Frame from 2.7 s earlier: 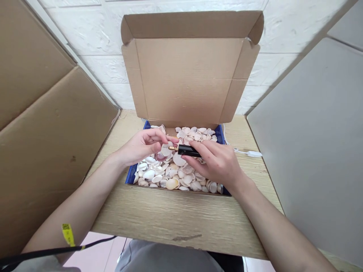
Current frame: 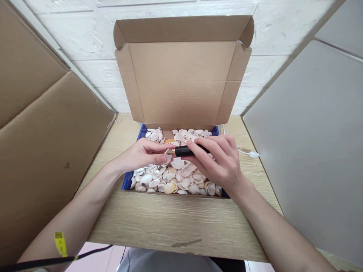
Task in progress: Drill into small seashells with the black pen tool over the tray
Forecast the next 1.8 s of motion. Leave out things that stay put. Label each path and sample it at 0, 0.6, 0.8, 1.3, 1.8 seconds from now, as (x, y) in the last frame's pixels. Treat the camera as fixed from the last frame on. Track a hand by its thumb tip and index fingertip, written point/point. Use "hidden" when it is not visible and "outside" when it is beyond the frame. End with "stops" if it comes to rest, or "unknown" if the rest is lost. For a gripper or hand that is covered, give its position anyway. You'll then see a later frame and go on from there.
black pen drill: (187, 151) (186, 154) (185, 152) (184, 153) (193, 141)
small white seashell: (168, 155) (168, 152) (168, 148) (168, 147) (159, 136)
left hand: (170, 159)/(177, 148) (171, 158)/(175, 143) (171, 155)/(175, 138) (169, 148)/(174, 141) (161, 130)/(164, 128)
right hand: (187, 155)/(187, 146) (179, 161)/(188, 149) (180, 158)/(185, 146) (181, 158)/(185, 147) (189, 145)/(194, 138)

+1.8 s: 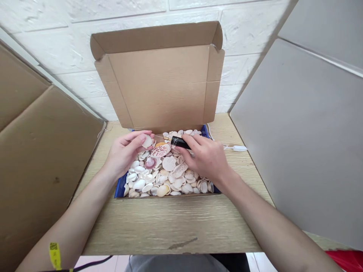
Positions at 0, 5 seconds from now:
black pen drill: (181, 143) (189, 137)
left hand: (148, 135)/(152, 133) (110, 134)/(119, 136)
right hand: (177, 147)/(182, 139) (185, 140)/(190, 135)

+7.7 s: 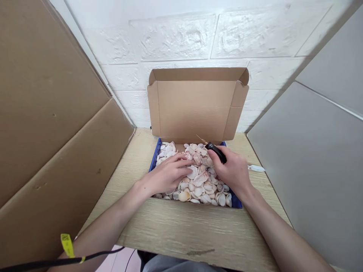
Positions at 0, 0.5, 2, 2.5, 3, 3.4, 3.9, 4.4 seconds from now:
black pen drill: (217, 152) (216, 153) (213, 154) (205, 161) (206, 159) (206, 159) (206, 158) (209, 153)
small white seashell: (193, 172) hidden (177, 148) (175, 152) (178, 154) (178, 154) (178, 155) (181, 160)
left hand: (186, 173)/(192, 174) (177, 176)/(196, 172) (181, 153)/(183, 153) (179, 152)/(180, 150) (179, 145)/(180, 149) (180, 147)/(184, 150) (180, 147)/(184, 152) (186, 155)/(186, 157)
right hand: (209, 151)/(211, 150) (209, 152)/(211, 150) (206, 154)/(208, 151) (200, 163)/(200, 156) (200, 162)/(202, 155) (200, 161)/(202, 154) (200, 161)/(202, 153) (207, 155)/(206, 147)

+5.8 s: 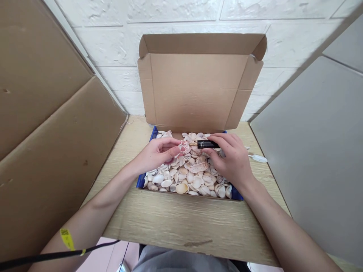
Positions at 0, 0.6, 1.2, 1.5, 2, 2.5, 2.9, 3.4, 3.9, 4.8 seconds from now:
black pen drill: (208, 144) (208, 144) (208, 144) (207, 147) (210, 144) (208, 149) (208, 146) (207, 147) (206, 148) (201, 155)
left hand: (185, 148)/(185, 146) (186, 148)/(187, 150) (185, 151)/(187, 144) (186, 151)/(186, 147) (183, 156)/(185, 143) (184, 154)/(183, 145) (184, 153)/(184, 147) (183, 156)/(181, 146) (184, 157)/(181, 150) (185, 166)/(183, 151)
right hand: (206, 147)/(206, 140) (205, 147)/(206, 139) (203, 148)/(206, 138) (202, 150)/(205, 143) (204, 148)/(208, 139) (201, 150)/(205, 146) (203, 149)/(207, 141) (201, 152)/(207, 142) (201, 153)/(204, 143) (198, 159)/(197, 149)

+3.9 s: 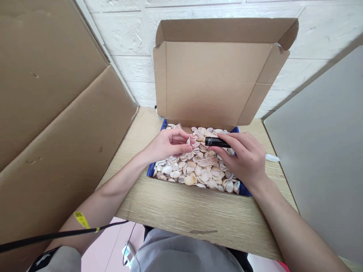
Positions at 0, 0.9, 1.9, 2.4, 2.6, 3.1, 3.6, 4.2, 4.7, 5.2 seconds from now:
black pen drill: (217, 142) (211, 148) (210, 147) (211, 147) (210, 148) (209, 148) (213, 144) (216, 142) (217, 139) (220, 137)
small white seashell: (189, 143) (190, 145) (190, 143) (191, 141) (192, 139) (191, 140) (187, 134) (188, 137) (187, 138) (189, 143)
left hand: (195, 149)/(192, 142) (195, 157)/(194, 143) (197, 150)/(198, 135) (197, 144)/(199, 135) (196, 146)/(199, 132) (196, 148)/(199, 134) (192, 137)/(193, 127) (190, 135)/(195, 130) (190, 135)/(196, 130) (194, 141)/(199, 136)
right hand: (212, 146)/(215, 137) (208, 152)/(208, 143) (208, 152)/(210, 143) (208, 152)/(209, 143) (208, 153)/(209, 144) (208, 153)/(208, 144) (210, 148)/(214, 141) (213, 145)/(216, 138) (215, 143)/(216, 135) (222, 140)/(221, 132)

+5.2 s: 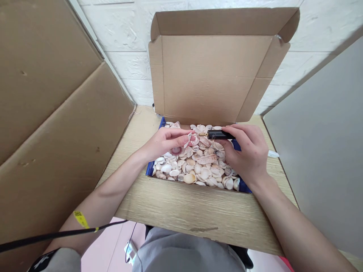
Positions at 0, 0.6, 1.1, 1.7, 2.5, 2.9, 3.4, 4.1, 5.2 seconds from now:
black pen drill: (220, 134) (216, 140) (219, 136) (217, 138) (216, 137) (212, 141) (211, 147) (210, 146) (215, 141)
small white seashell: (188, 141) (188, 137) (189, 141) (190, 138) (189, 136) (190, 141) (190, 143) (191, 139) (183, 129)
left hand: (193, 138)/(198, 133) (193, 137)/(197, 130) (195, 140)/(199, 139) (195, 139)/(199, 133) (196, 141)/(198, 130) (195, 149)/(196, 134) (195, 153)/(197, 135) (197, 145)/(197, 132) (189, 135)/(189, 124)
right hand: (221, 137)/(220, 129) (214, 141)/(215, 137) (218, 138)/(222, 132) (210, 143)/(214, 134) (214, 140)/(216, 132) (208, 146)/(209, 138) (206, 151)/(206, 142) (208, 150)/(205, 140) (210, 146)/(210, 137)

